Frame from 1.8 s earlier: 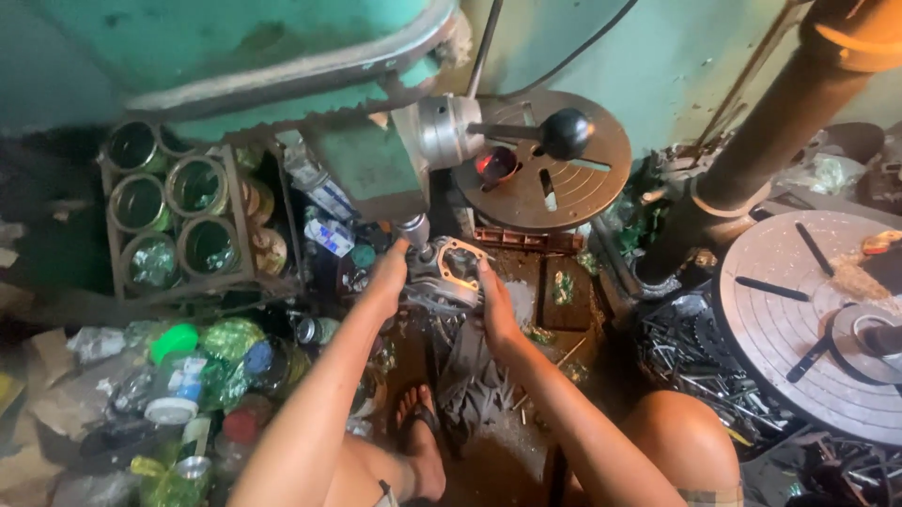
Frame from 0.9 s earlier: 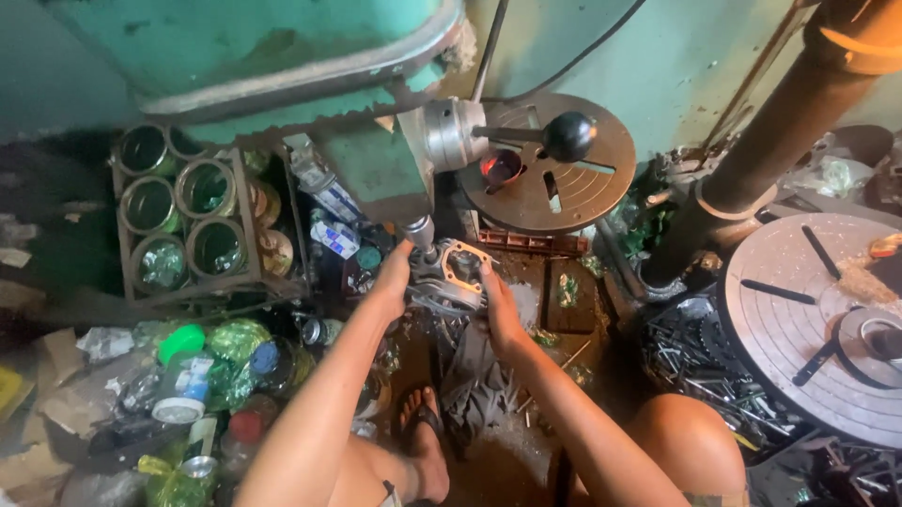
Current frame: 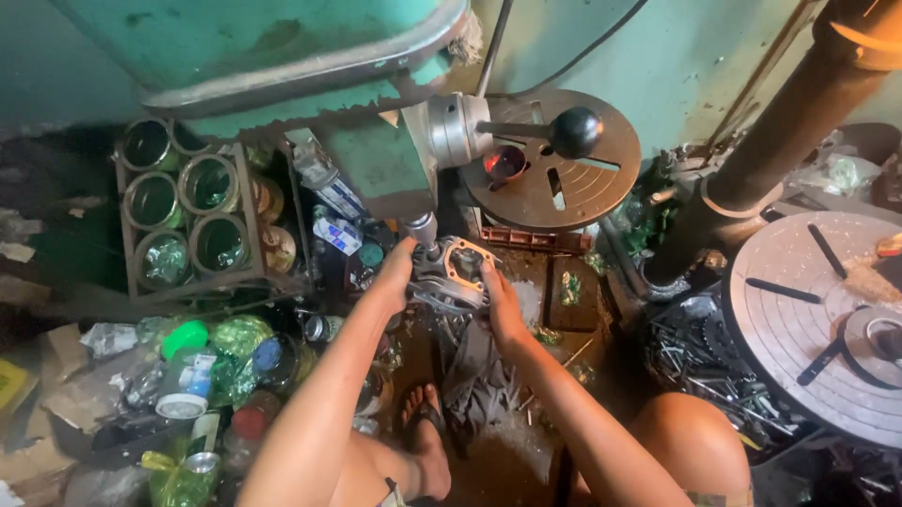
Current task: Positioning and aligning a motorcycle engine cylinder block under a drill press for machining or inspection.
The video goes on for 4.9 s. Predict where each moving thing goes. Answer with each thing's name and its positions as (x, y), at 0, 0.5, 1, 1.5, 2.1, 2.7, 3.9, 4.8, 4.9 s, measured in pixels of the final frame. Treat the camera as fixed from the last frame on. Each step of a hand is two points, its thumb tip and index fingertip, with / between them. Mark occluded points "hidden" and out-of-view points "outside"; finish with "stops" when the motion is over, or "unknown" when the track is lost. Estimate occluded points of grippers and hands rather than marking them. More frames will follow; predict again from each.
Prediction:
left hand: (427, 233)/(433, 252) (426, 225)/(421, 247) (424, 231)/(433, 249) (428, 224)/(418, 246) (428, 228)/(420, 245) (432, 229)/(423, 246) (434, 226)/(429, 245) (413, 243)/(419, 252) (418, 241)/(414, 246)
right hand: (485, 264)/(475, 275) (482, 260)/(487, 274) (487, 265)/(479, 280) (485, 264)/(492, 276) (486, 265)/(498, 277) (486, 261)/(474, 281) (486, 261)/(476, 283) (487, 265)/(480, 286) (486, 264)/(483, 292)

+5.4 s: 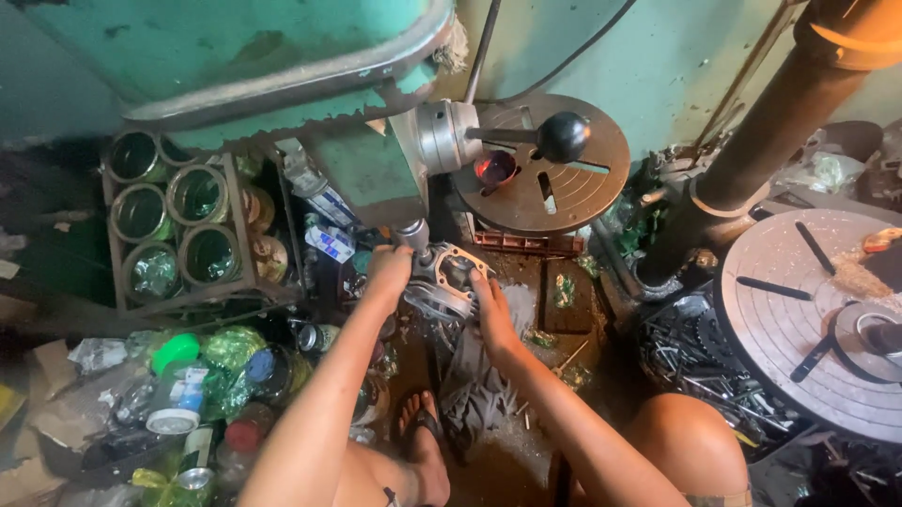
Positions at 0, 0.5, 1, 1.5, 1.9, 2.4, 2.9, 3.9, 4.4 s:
left hand: (406, 249)/(400, 250) (412, 247)/(406, 253) (421, 243)/(417, 252) (420, 244)/(416, 252) (412, 246)/(408, 251) (417, 249)/(417, 258) (412, 245)/(406, 252) (421, 244)/(410, 251) (420, 244)/(414, 249)
right hand: (476, 272)/(493, 284) (480, 270)/(492, 282) (479, 269)/(482, 279) (478, 271)/(491, 281) (479, 272)/(487, 281) (477, 271)/(491, 283) (473, 271)/(486, 282) (475, 271)/(489, 283) (474, 269)/(473, 281)

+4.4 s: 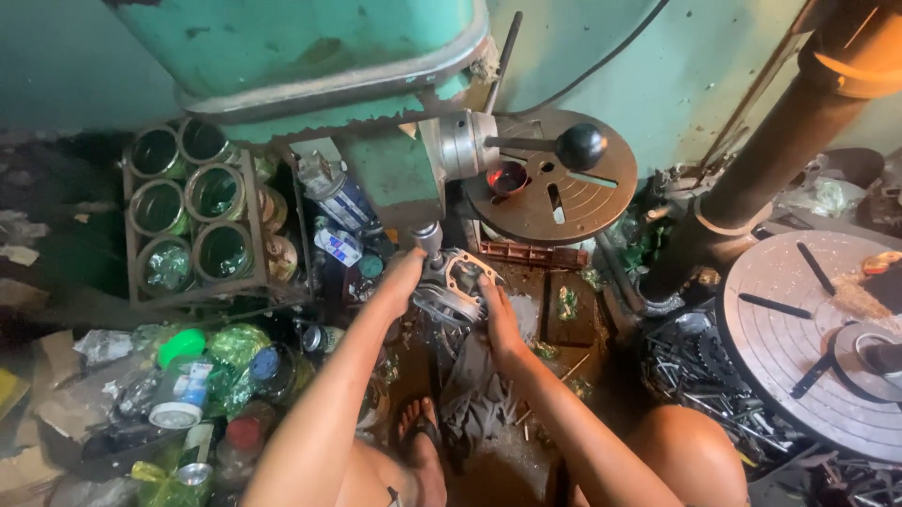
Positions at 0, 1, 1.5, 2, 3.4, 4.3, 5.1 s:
long steel wrench: hidden hidden hidden hidden (551, 303) (539, 320) (398, 353)
left hand: (432, 250)/(424, 255) (436, 251)/(427, 257) (429, 250)/(426, 256) (425, 247)/(425, 252) (412, 266)/(429, 281) (402, 275)/(414, 286) (402, 285)/(408, 263)
right hand: (483, 276)/(480, 289) (481, 280)/(495, 295) (479, 274)/(488, 287) (480, 285)/(491, 293) (619, 229)/(564, 247) (517, 298)/(497, 305) (370, 383)/(363, 371)

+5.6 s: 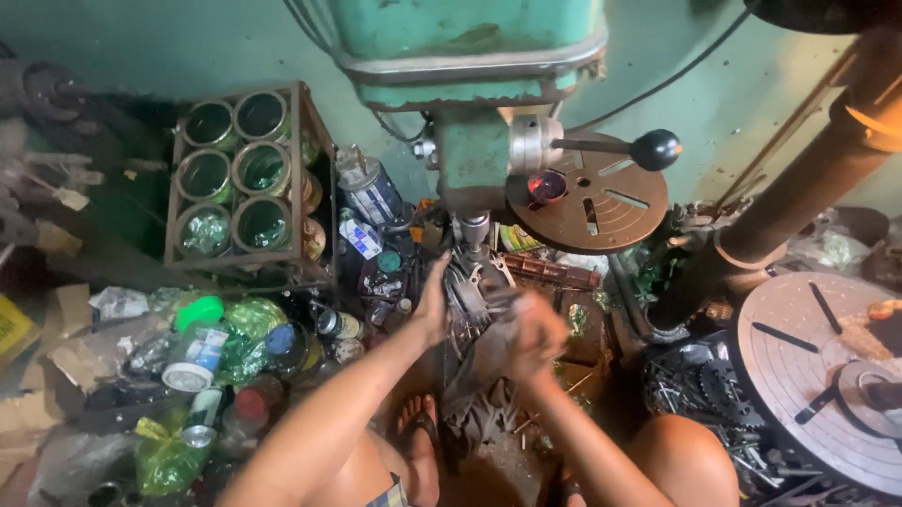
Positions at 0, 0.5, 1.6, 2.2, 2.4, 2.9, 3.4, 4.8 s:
finned metal engine cylinder block: (476, 290) (474, 289) (482, 341) (500, 311) (503, 306) (489, 291) stops
long steel wrench: (510, 313) hidden hidden (483, 398) (487, 401) hidden hidden (482, 334)
left hand: (449, 251)/(451, 266) (441, 254)/(456, 265) (483, 292)/(486, 326) (478, 283)/(485, 295) (480, 280)/(489, 298) (470, 254)/(474, 282) (467, 255)/(482, 274) (457, 259)/(477, 271)
right hand: (505, 288)/(511, 298) (489, 295)/(490, 315) (482, 310)/(494, 326) (503, 301)/(506, 333) (497, 303)/(504, 337) (498, 305)/(499, 338) (491, 299)/(497, 336) (480, 359)/(465, 334)

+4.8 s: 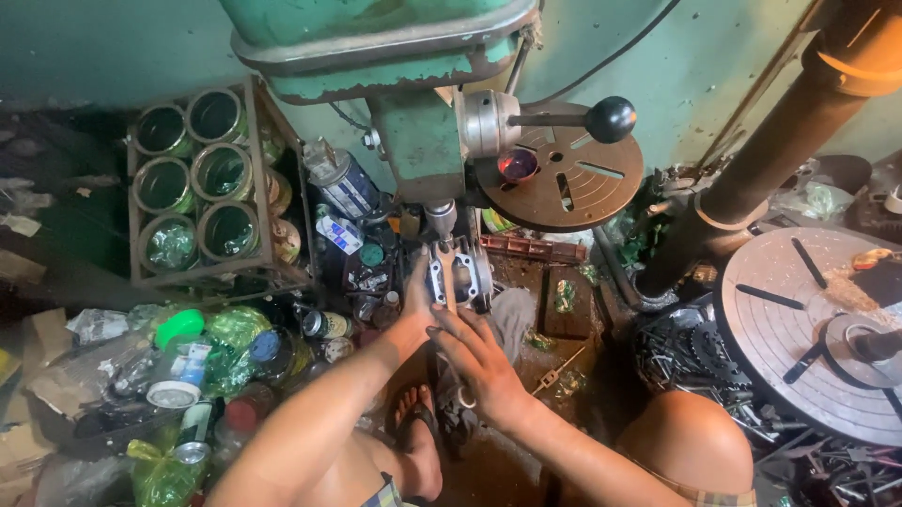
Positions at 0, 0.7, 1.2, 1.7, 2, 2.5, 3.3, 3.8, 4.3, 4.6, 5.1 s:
long steel wrench: (454, 327) (426, 319) (512, 212) (466, 270) (435, 309) (495, 277) (603, 219) (547, 250) (507, 272) (506, 265) (507, 259)
left hand: (427, 249)/(450, 260) (425, 249)/(447, 254) (434, 243)/(453, 255) (432, 245)/(450, 261) (427, 251)/(440, 272) (428, 244)/(449, 261) (433, 244)/(450, 257) (409, 228)/(404, 231) (316, 78)/(253, 76) (416, 207)/(421, 217) (458, 234)/(468, 221)
right hand: (455, 353)/(434, 330) (384, 325)/(403, 326) (530, 184)/(515, 201) (448, 318)/(451, 293) (408, 318)/(412, 300) (524, 330)/(495, 311) (573, 168)/(557, 192) (456, 303)/(489, 284) (481, 271)/(495, 275) (481, 270)/(495, 272) (488, 261)/(498, 266)

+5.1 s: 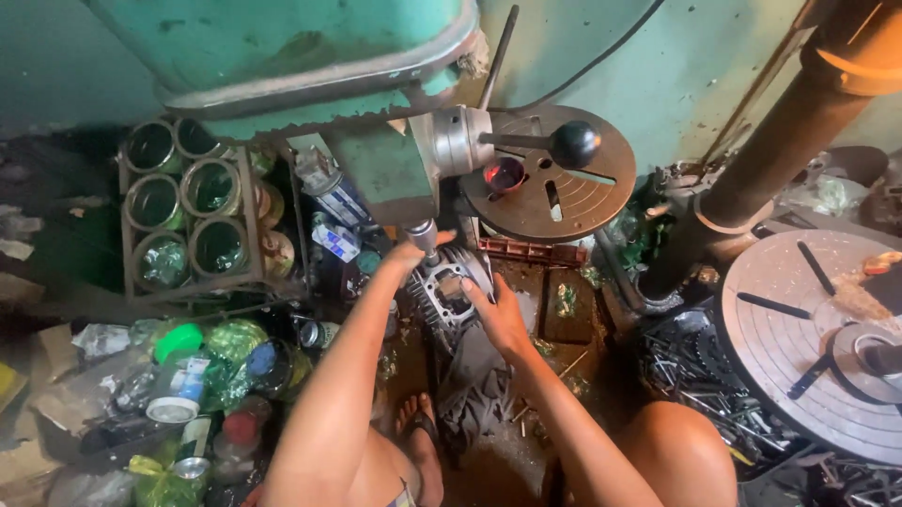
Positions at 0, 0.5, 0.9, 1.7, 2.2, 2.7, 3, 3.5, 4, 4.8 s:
left hand: (443, 248)/(454, 234) (449, 240)/(455, 231) (454, 234)/(452, 229) (446, 251)/(452, 230) (446, 242)/(450, 228) (465, 234)/(450, 223) (466, 229)/(450, 228) (462, 238)/(449, 227) (463, 229)/(440, 222) (461, 227)/(443, 219)

